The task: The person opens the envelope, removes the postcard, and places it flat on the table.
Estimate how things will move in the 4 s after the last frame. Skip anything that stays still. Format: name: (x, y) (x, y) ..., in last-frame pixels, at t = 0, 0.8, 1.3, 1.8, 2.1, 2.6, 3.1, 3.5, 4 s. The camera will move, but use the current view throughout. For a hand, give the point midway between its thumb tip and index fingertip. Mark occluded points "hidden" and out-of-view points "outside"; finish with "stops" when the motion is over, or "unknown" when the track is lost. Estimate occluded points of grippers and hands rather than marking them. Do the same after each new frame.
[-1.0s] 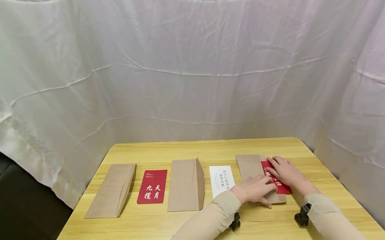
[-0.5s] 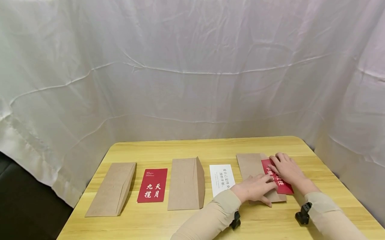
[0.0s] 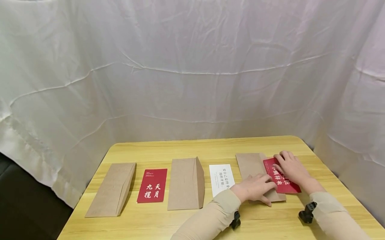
red postcard with white calligraphy: (282, 175) (292, 176) (296, 176) stops
left hand: (276, 197) (276, 197) (276, 198) (276, 198) (276, 198) (275, 199) (276, 198) (274, 195) (262, 191)
right hand: (276, 161) (286, 161) (289, 161) (291, 162) (291, 163) (290, 163) (291, 164) (290, 162) (287, 163)

